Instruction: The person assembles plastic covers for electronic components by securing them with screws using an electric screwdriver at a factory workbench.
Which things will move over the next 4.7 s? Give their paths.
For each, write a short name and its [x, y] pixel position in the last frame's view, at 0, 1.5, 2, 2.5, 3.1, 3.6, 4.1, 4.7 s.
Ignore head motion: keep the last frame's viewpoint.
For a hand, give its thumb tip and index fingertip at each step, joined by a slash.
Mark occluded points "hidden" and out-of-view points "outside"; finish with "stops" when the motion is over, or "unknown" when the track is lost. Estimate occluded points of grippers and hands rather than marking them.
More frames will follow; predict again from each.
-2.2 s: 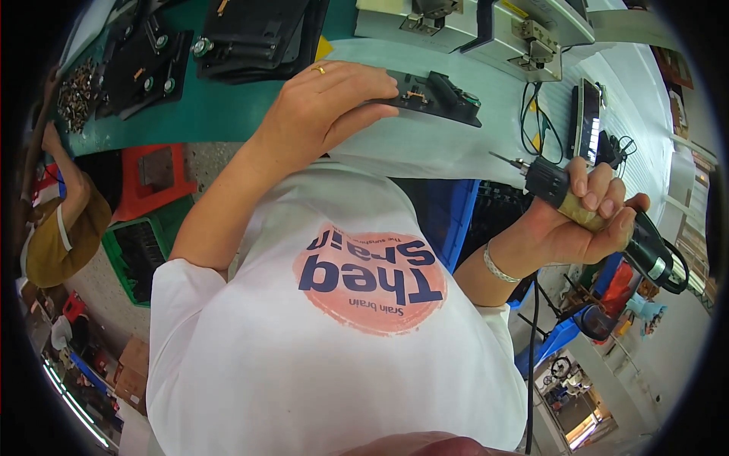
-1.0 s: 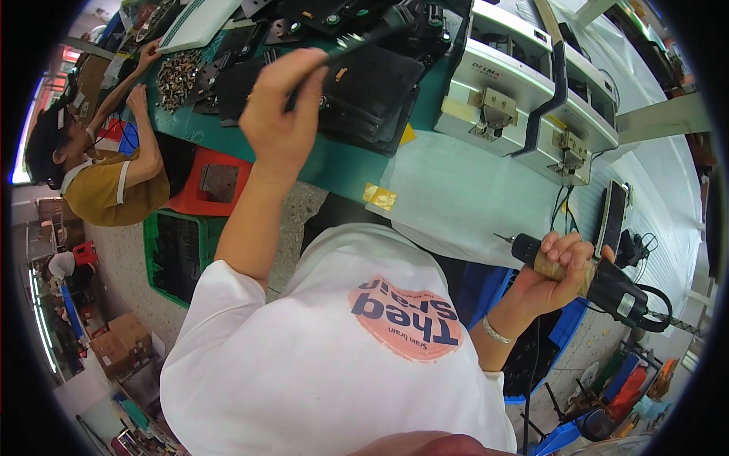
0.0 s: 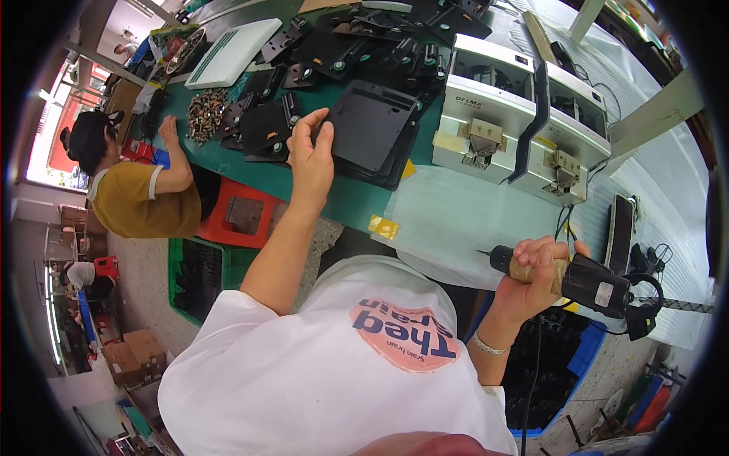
black electric screwdriver with taped grip: [566, 277] [570, 257] [598, 204] [582, 163] [547, 128] [575, 161] [559, 245] [545, 238]
black plastic cover plate: [267, 124] [267, 124] [269, 117] [369, 238] [442, 229] stops
left hand: [326, 125]/[326, 113] [273, 161]/[277, 94] [257, 151]/[263, 85] [341, 287]/[372, 197] [428, 264]/[467, 212] [435, 267]/[461, 249] [449, 268]/[474, 263] [448, 267]/[473, 262]
right hand: [544, 252]/[579, 236] [549, 233]/[581, 212] [579, 168]/[620, 148] [555, 132]/[598, 110] [495, 100]/[539, 58] [536, 135]/[568, 97] [536, 228]/[581, 191] [520, 222]/[566, 181]

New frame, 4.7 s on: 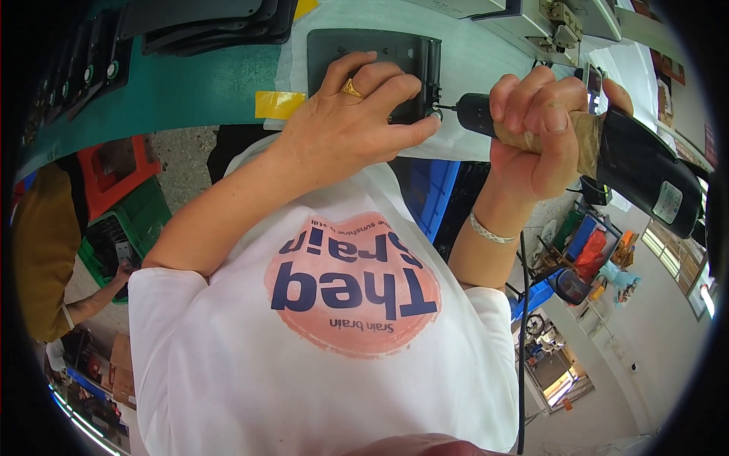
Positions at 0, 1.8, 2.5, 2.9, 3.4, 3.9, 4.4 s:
black electric screwdriver with taped grip: [589, 142] [667, 145] [652, 75] [646, 51] hidden [600, 195] [583, 183]
right hand: [557, 108]/[619, 74] [666, 100]/[677, 111] unknown

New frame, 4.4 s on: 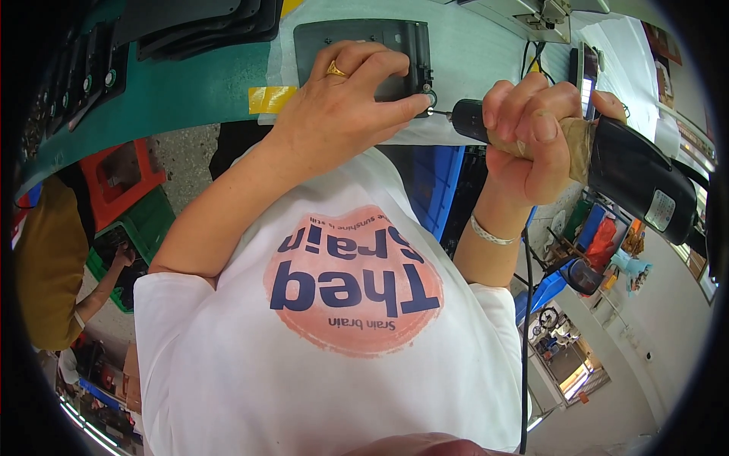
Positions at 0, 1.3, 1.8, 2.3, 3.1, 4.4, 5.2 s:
black electric screwdriver with taped grip: [581, 149] [668, 140] [660, 104] [653, 85] [536, 131] [485, 130] [510, 136]
right hand: [538, 119]/[609, 86] [662, 90]/[665, 97] [642, 57]/[634, 56] [640, 45]/[652, 44] [471, 99]/[555, 49] [399, 103]/[486, 56] [411, 108]/[519, 47]

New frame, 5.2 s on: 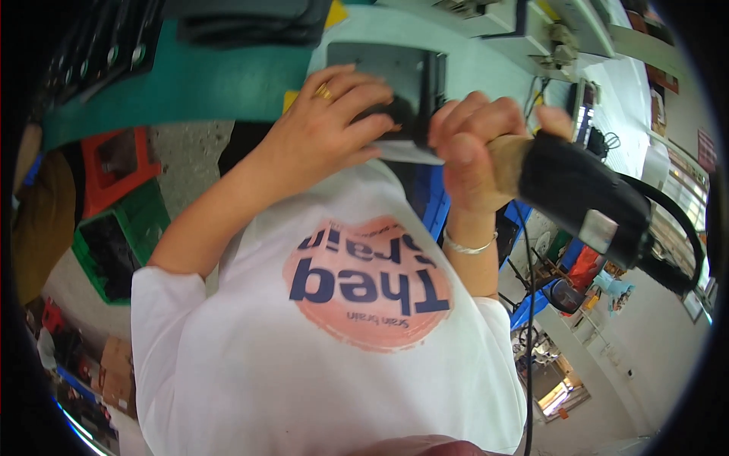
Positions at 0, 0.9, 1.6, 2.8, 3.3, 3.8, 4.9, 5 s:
black electric screwdriver with taped grip: [524, 168] [645, 136] [644, 128] [538, 162] [536, 160] [531, 157] stops
black plastic cover plate: [385, 89] [398, 89] [399, 90] [406, 84] stops
left hand: [374, 150]/[385, 127] [375, 150]/[392, 121] [376, 150]/[391, 120] [391, 139]/[436, 80] [391, 138]/[434, 79] [392, 138]/[433, 83] [396, 128]/[435, 74] [394, 127]/[429, 71]
right hand: [445, 136]/[540, 98] [636, 94]/[654, 105] [633, 83]/[636, 90] [486, 132]/[566, 95] [492, 130]/[570, 94] [483, 124]/[567, 93] [473, 125]/[558, 105] [484, 128]/[562, 104]

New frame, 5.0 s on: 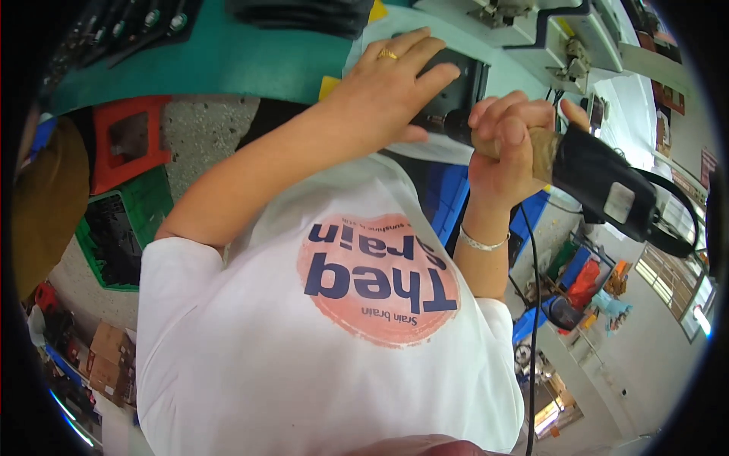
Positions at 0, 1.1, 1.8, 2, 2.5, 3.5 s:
black electric screwdriver with taped grip: [549, 156] [591, 169] [587, 168] [591, 167] [586, 165] [593, 156]
black plastic cover plate: [434, 82] outside outside stops
left hand: [421, 128]/[459, 77] outside unknown
right hand: [514, 127]/[579, 111] [585, 140]/[604, 132] [581, 144]/[603, 136] [589, 147]/[607, 137] [582, 138]/[602, 128] [603, 127]/[611, 123]

